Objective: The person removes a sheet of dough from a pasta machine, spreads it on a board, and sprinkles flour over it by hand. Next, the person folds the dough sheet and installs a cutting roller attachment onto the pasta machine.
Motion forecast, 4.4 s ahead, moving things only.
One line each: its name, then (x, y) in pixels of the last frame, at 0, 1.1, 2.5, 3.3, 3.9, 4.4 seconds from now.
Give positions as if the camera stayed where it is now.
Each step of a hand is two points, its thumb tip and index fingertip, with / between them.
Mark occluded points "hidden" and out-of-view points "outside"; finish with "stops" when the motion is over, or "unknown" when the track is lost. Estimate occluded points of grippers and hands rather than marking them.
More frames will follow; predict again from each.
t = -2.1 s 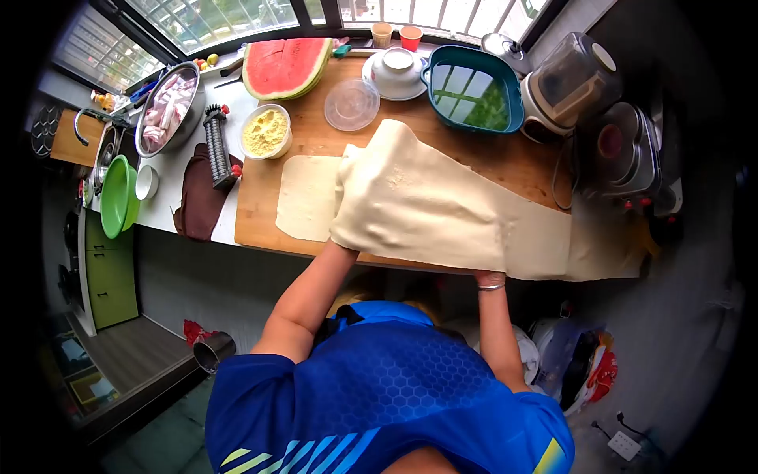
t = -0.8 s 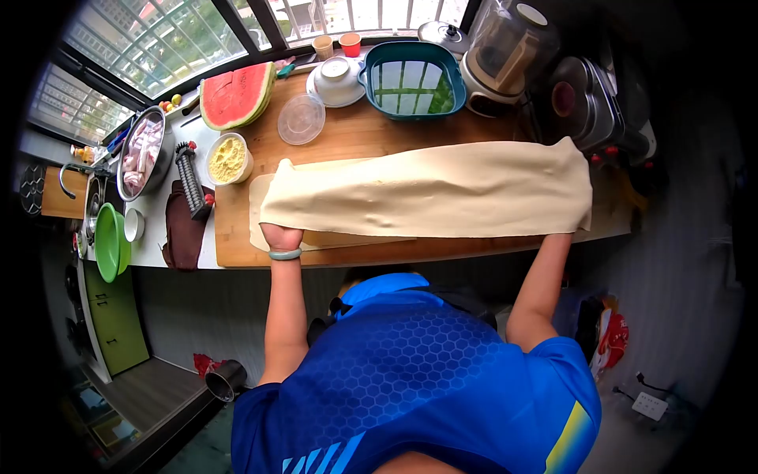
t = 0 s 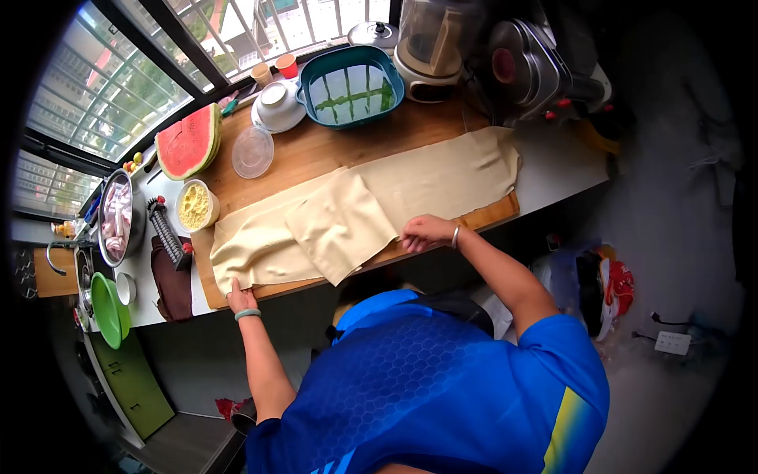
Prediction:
long pale dough sheet: (361, 213) (381, 224) (354, 216) (373, 213) (364, 213) (364, 215)
left hand: (224, 279)/(226, 273) (308, 233)/(301, 233) (255, 257)/(247, 256) (205, 260)/(204, 250) (255, 243)/(247, 231) (262, 248)/(253, 243)
right hand: (410, 227)/(409, 236) (538, 180)/(533, 177) (515, 173)/(517, 170) (186, 207)/(188, 204) (441, 151)/(439, 150) (476, 174)/(472, 175)

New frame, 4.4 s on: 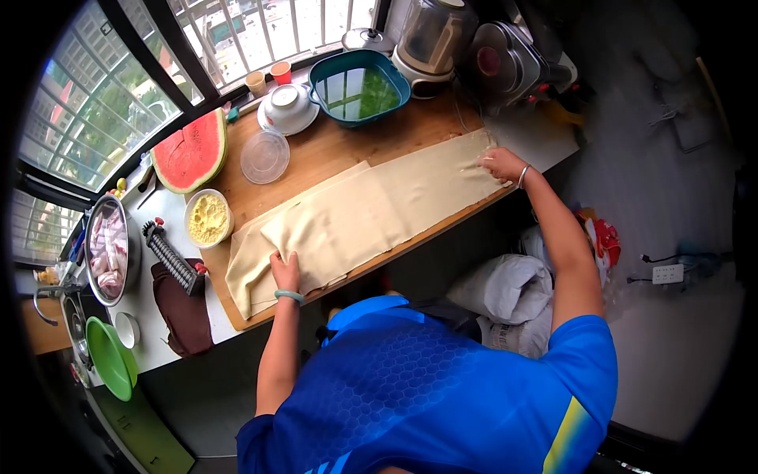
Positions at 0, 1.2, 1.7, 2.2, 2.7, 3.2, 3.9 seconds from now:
left hand: (291, 252)/(279, 249) (275, 241)/(269, 235) (398, 209)/(384, 189) (390, 216)/(385, 197) (330, 267)/(318, 253) (394, 217)/(385, 197) (397, 215)/(380, 199)
right hand: (492, 150)/(487, 151) (372, 213)/(369, 215) (487, 160)/(483, 158) (362, 183)/(357, 184) (242, 202)/(242, 209) (494, 168)/(495, 162) (494, 135)/(493, 138)

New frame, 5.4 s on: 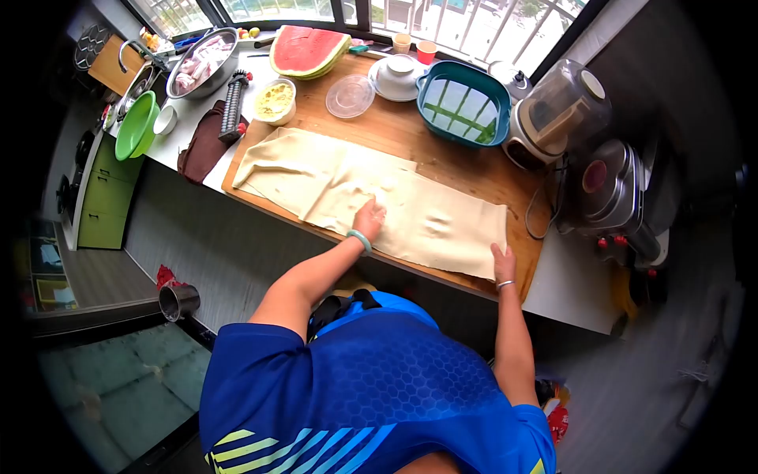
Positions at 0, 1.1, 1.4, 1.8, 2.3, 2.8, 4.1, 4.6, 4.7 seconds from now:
long pale dough sheet: (385, 204) (410, 215) (407, 210) (381, 199) (381, 199) (381, 199) (381, 199) (375, 205) (375, 204)
left hand: (384, 210)/(380, 201) (436, 227)/(433, 221) (431, 229)/(432, 207) (382, 212)/(382, 189) (259, 154)/(260, 142) (291, 158)/(299, 152) (282, 157)/(286, 146) (283, 152)/(282, 148) (283, 143)/(282, 143)
right hand: (493, 244)/(494, 242) (488, 263)/(494, 250) (480, 262)/(483, 247) (414, 189)/(417, 189) (268, 103)/(268, 101) (434, 164)/(435, 165) (378, 189)/(378, 192) (380, 201)/(381, 203) (391, 214)/(393, 214)

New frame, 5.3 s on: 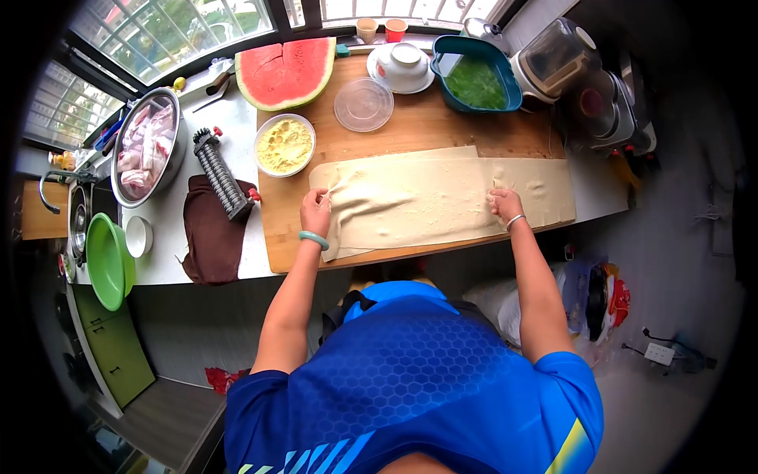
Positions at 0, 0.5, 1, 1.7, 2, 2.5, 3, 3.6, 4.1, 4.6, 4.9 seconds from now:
long pale dough sheet: (441, 198) (453, 196) (453, 196) (484, 194) (492, 196) (515, 191) (542, 190) (543, 189) (537, 193) (563, 197) (572, 200)
left hand: (329, 195)/(326, 193) (356, 214)/(355, 197) (402, 221)/(406, 199) (506, 214)/(512, 194) (503, 216)/(503, 194) (536, 219)/(539, 200) (494, 189)/(492, 170) (470, 174)/(461, 168) (467, 176)/(461, 167) (559, 187)/(559, 185) (552, 189)/(555, 179)
right hand: (492, 187)/(489, 185) (352, 157)/(346, 153) (502, 181)/(500, 177) (571, 190)/(568, 194) (576, 184)/(570, 188) (602, 181)/(599, 183) (592, 188)/(589, 187) (500, 233)/(489, 233) (476, 228)/(465, 230) (516, 225)/(508, 215) (545, 229)/(529, 214)

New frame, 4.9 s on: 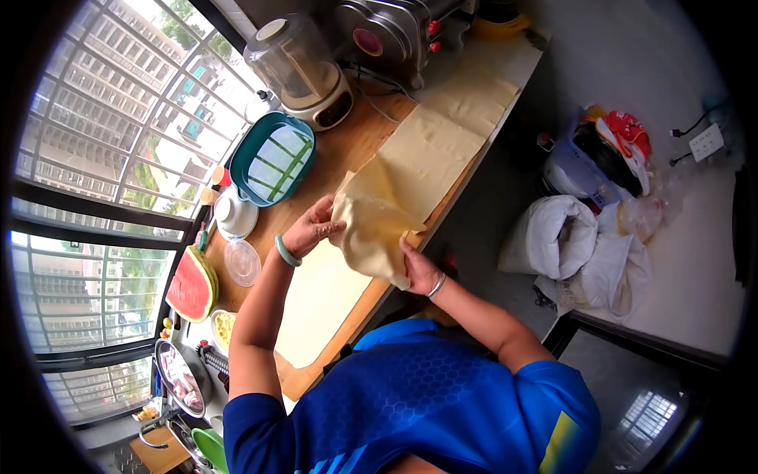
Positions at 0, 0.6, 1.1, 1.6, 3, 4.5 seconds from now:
long pale dough sheet: (417, 166) (407, 175) (398, 175) (408, 168) (414, 174) (464, 114)
left hand: (343, 221)/(349, 200) (360, 257)/(357, 257) (391, 275)/(381, 245) (386, 252)/(384, 242) (332, 245)/(336, 246) (431, 113)/(417, 105)
right hand: (405, 236)/(383, 235) (369, 254)/(359, 254) (352, 250)/(350, 244) (356, 236)/(357, 227) (397, 271)/(396, 271) (498, 70)/(500, 69)

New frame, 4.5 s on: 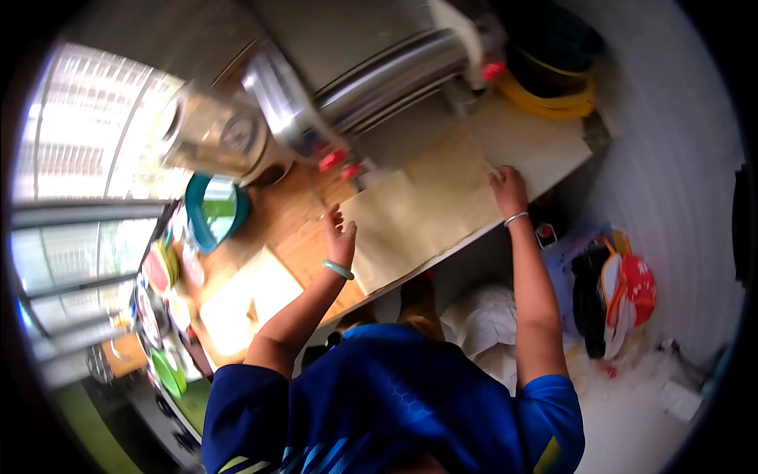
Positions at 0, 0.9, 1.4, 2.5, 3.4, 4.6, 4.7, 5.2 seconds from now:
long pale dough sheet: (420, 213) (308, 267) (259, 248) stops
crumpled dough piece: (258, 308) (258, 308) (275, 317) (307, 280) (315, 268) stops
left hand: (357, 222)/(345, 206) (232, 296)/(231, 286) (242, 321)/(239, 314) (276, 304)/(277, 288) (295, 274)/(282, 261) (320, 300)/(314, 290) (320, 299)/(315, 289) (325, 295)/(322, 285)
right hand: (494, 176)/(502, 172) (320, 250)/(320, 238) (243, 325)/(244, 317) (295, 298)/(297, 288) (492, 93)/(492, 89) (467, 110)/(464, 98) (455, 133)/(451, 123) (356, 169)/(356, 170)

